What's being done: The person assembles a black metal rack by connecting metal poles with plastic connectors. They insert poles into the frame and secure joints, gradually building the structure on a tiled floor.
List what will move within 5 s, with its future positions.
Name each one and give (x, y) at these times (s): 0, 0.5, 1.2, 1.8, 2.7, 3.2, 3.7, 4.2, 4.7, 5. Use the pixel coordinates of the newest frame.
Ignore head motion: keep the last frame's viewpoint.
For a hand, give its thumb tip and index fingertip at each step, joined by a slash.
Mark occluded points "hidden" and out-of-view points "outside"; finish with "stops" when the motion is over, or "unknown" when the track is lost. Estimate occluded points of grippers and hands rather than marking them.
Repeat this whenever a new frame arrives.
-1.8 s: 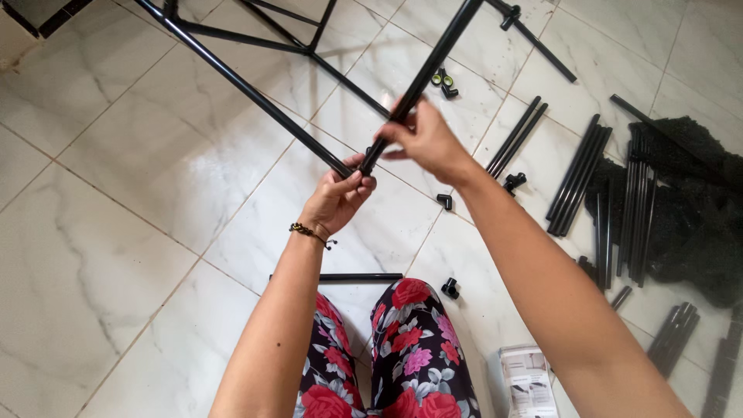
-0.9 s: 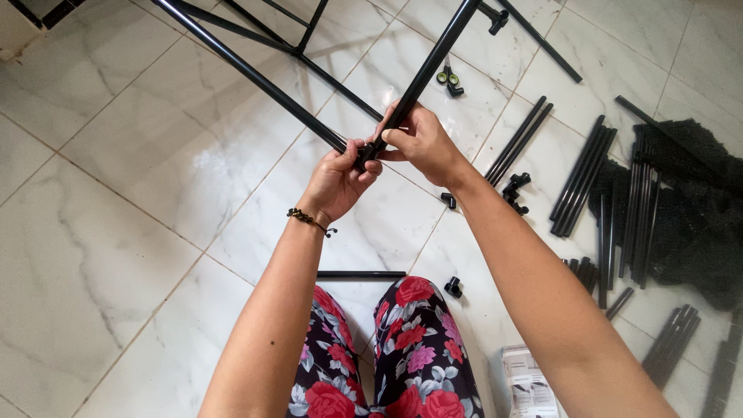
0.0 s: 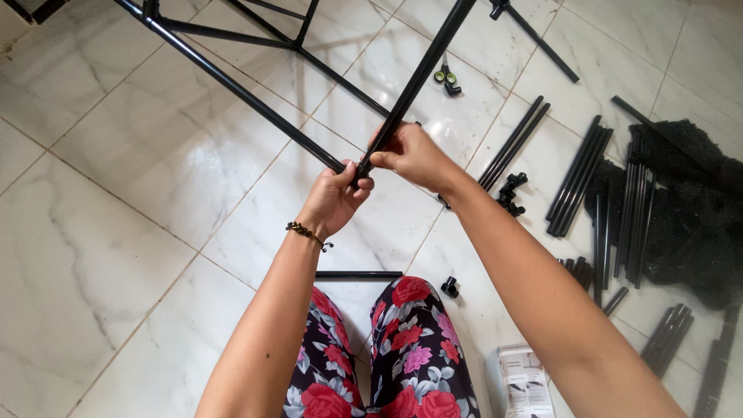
black metal rack frame: (296, 45) (279, 31) (298, 25) (278, 47) (320, 45) (340, 15) outside (280, 29) (255, 48) (260, 44)
left hand: (352, 161)/(358, 168) (316, 118)/(329, 140) (257, 98)/(260, 109) (227, 117)/(229, 119) (254, 109)/(255, 110) (284, 108)/(285, 112) (303, 171)/(302, 174) (419, 115)/(407, 110) (406, 115)/(393, 132) (410, 119)/(399, 139)
right hand: (369, 158)/(368, 148) (374, 106)/(378, 95) (278, 148)/(281, 125) (253, 150)/(267, 135) (357, 100)/(372, 83) (479, 41)/(492, 37) (374, 108)/(385, 89) (381, 168)/(387, 148) (368, 151)/(363, 154) (367, 164)/(365, 158)

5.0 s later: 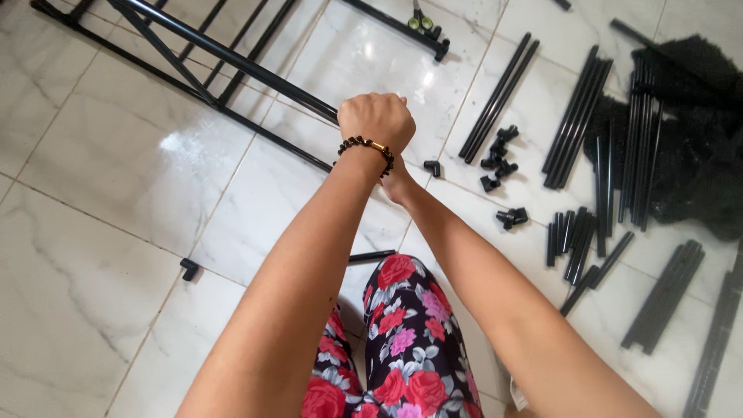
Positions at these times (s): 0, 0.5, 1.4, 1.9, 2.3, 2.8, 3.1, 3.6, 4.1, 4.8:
black metal rack frame: (221, 56) (257, 71) (239, 86) (227, 84) (231, 66) (242, 26) stops
left hand: (399, 101)/(391, 123) (405, 103)/(387, 131) (403, 105)/(384, 128) (405, 106)/(393, 126) (415, 115)/(398, 126) (291, 129)/(274, 106) (377, 202)/(380, 203) (544, 218)/(543, 222) (560, 213)/(559, 215) (412, 206)/(406, 208)
right hand: (363, 152)/(361, 145) (349, 158)/(360, 145) (346, 159)/(347, 145) (346, 167)/(353, 139) (367, 167)/(368, 145) (384, 201)/(385, 180) (449, 201)/(449, 193) (626, 260)/(623, 255) (633, 236)/(633, 231) (481, 223)/(476, 217)

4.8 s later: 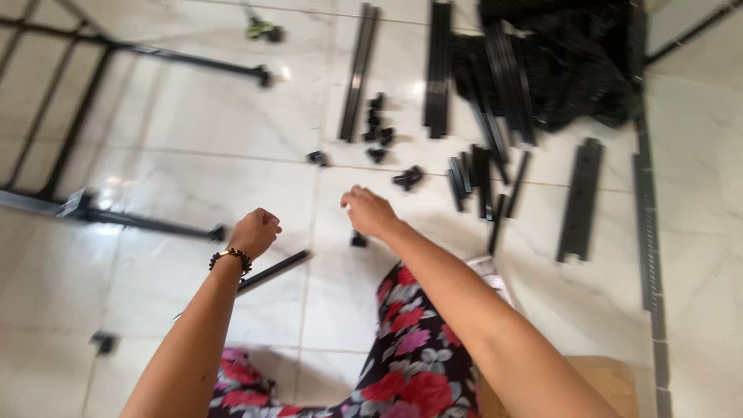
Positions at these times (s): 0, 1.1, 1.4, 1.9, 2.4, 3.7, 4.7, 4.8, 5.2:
black metal rack frame: (70, 116) (70, 116) (70, 116) outside outside outside outside outside outside
black metal pole: (253, 282) (273, 236) (276, 202) (236, 171) (242, 150) (153, 152) (133, 178) (116, 203) (84, 242)
left hand: (275, 222)/(274, 225) (252, 252)/(256, 256) (228, 213)/(232, 200) (74, 237)/(75, 224) (12, 281)/(14, 282) (192, 164)/(194, 169) (89, 138)/(111, 130) (57, 148)/(85, 139) (6, 186)/(30, 166)
right hand: (351, 213)/(345, 209) (316, 223)/(325, 215) (354, 187)/(364, 183) (312, 187)/(329, 185) (287, 174)/(292, 176) (195, 187)/(197, 185) (203, 235)/(196, 219) (197, 252)/(191, 234) (160, 208)/(165, 186)

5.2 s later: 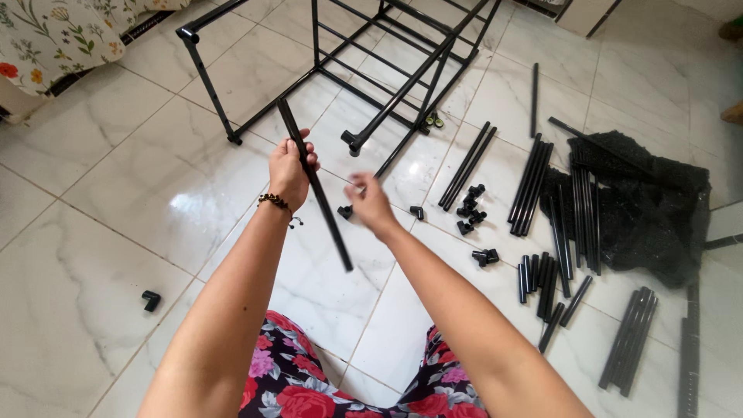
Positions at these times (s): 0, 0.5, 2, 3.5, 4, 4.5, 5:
black metal rack frame: (377, 64) (377, 64) (362, 54) (385, 43) (406, 28) (414, 13) (326, 54)
black metal pole: (316, 186) (302, 200) (296, 93) (397, 167) (431, 125) (472, 126) (366, 146)
left hand: (292, 137)/(308, 132) (303, 164)/(301, 143) (317, 53)/(316, 30) (402, 147)/(408, 109) outside outside (214, 101)/(230, 116)
right hand: (346, 190)/(352, 179) (351, 145)/(362, 113) outside (380, 191)/(384, 176) (432, 158)/(429, 170) (404, 91)/(415, 66) (276, 159)/(301, 146)

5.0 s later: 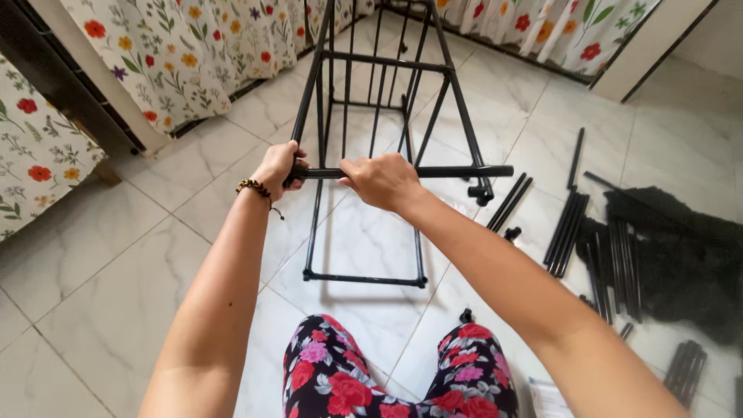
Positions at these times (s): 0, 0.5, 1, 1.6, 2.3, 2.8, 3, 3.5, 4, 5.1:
black metal rack frame: (371, 116) (367, 121) (357, 118) (360, 128) (345, 151) (351, 155) (355, 150) (351, 152) (351, 154) (343, 159)
black metal pole: (401, 173) (387, 181) (396, 157) (383, 184) (376, 208) (383, 211) (374, 207) (359, 202) (353, 204) (336, 209)
left hand: (293, 146)/(302, 157) (281, 144)/(287, 157) (277, 139)/(280, 149) (273, 166)/(277, 180) (275, 189)/(291, 211) (292, 192)/(275, 189) (355, 188)/(343, 172) (424, 201)/(434, 188) (420, 204)/(429, 192) (422, 204)/(416, 201)
right hand: (338, 180)/(355, 172) (351, 186)/(348, 176) (322, 167)/(346, 165) (309, 191)/(321, 203) (318, 223)/(337, 219) (344, 227)/(349, 210) (446, 176)/(456, 158) (450, 202)/(447, 189) (446, 199)/(445, 192) (434, 203)/(432, 192)

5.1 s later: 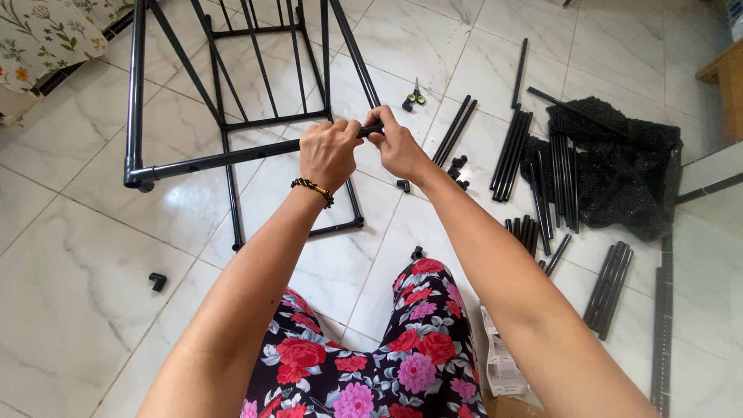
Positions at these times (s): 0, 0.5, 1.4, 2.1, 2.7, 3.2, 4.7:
black metal rack frame: (255, 87) (256, 87) (259, 83) (257, 81) (261, 82) (233, 58) (256, 54)
black metal pole: (258, 152) (260, 154) (256, 158) (250, 150) (257, 142) (245, 113) (288, 134)
left hand: (360, 137)/(353, 135) (359, 142)/(354, 136) (363, 145)/(355, 140) (343, 143)/(328, 142) (170, 91)/(143, 79) (115, 77)/(123, 92) (169, 52)/(186, 94)
right hand: (374, 135)/(371, 122) (372, 138)/(370, 128) (371, 141)/(371, 121) (373, 131)/(364, 116) (371, 122)/(362, 116) (370, 130)/(359, 120) (236, 94)/(256, 129)

